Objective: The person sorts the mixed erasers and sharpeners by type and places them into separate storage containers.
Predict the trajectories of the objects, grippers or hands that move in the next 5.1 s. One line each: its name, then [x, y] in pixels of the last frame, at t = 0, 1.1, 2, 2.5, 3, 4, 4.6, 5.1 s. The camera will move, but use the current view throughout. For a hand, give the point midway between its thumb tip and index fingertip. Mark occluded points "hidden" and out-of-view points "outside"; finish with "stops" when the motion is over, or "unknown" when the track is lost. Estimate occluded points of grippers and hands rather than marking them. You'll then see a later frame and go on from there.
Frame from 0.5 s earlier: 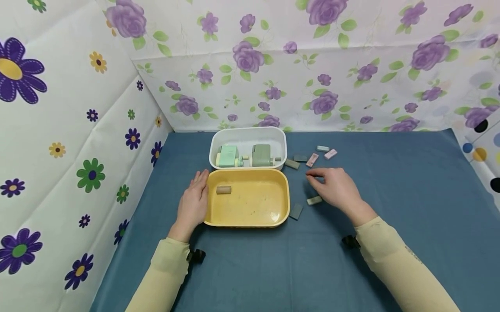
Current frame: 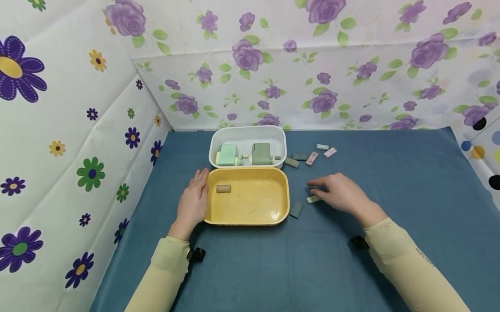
right hand: [305, 187] [305, 199] [305, 200] [305, 199] [305, 199] [306, 198] [305, 196] [304, 191]

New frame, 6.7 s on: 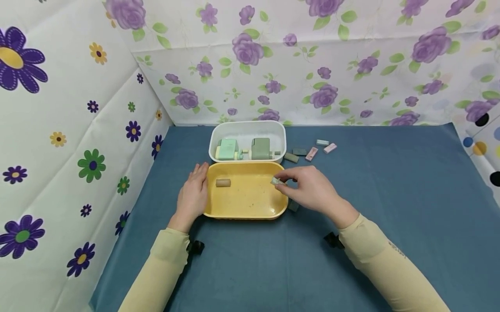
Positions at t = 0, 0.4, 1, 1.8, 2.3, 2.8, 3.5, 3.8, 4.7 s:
pale green eraser: [277, 181] [266, 184] [248, 189] [228, 193] [220, 197] [217, 194] [219, 190] stops
right hand: [271, 182] [261, 186] [244, 191] [223, 193] [218, 196] [216, 191] [219, 187] [221, 187] [253, 174]

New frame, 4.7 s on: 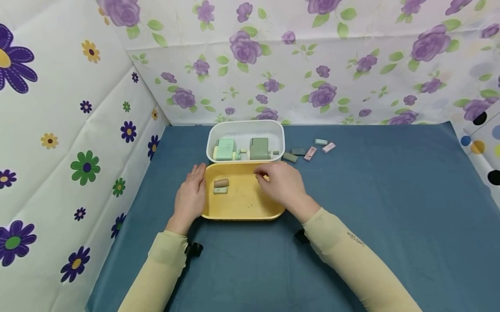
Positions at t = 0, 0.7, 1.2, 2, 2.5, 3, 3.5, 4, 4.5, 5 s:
right hand: [252, 174] [284, 179] [287, 197] [290, 203] stops

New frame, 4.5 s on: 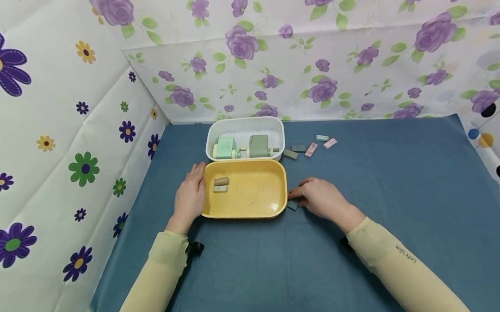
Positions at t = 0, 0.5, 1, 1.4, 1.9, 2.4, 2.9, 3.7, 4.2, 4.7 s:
dark blue-gray eraser: [293, 205] [293, 204] [293, 204] [293, 204] [293, 204] [292, 202] [294, 199] [300, 196] [295, 188] [279, 193]
right hand: [290, 201] [290, 200] [290, 200] [290, 200] [290, 200] [289, 200] [291, 199] [296, 196] [290, 191] [275, 195]

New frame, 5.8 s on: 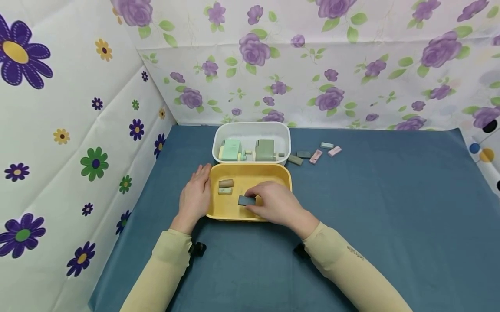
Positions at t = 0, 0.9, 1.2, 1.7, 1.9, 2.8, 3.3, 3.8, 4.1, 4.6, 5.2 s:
dark blue-gray eraser: [247, 201] [227, 199] stops
right hand: [243, 202] [226, 199] [224, 199] [223, 199] [224, 199] [223, 195] [225, 195] [226, 199] [224, 192] [256, 174] [323, 154]

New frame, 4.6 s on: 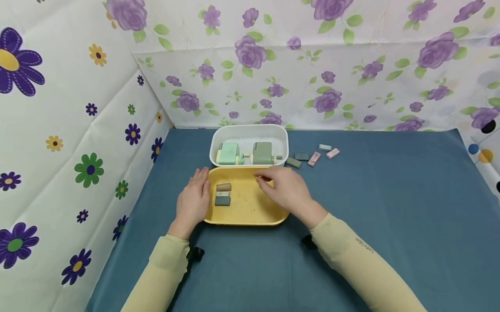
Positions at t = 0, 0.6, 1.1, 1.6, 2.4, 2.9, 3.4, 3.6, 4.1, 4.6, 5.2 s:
light pink eraser: [333, 153] [333, 153] [331, 154] [329, 156] [330, 159] [329, 159] [330, 159] [330, 159] [331, 160] [333, 161] [333, 164]
right hand: [253, 177] [321, 156] [329, 154] [326, 157] [328, 162] [328, 159] [326, 160] [327, 159] [327, 159] [330, 160] [334, 169]

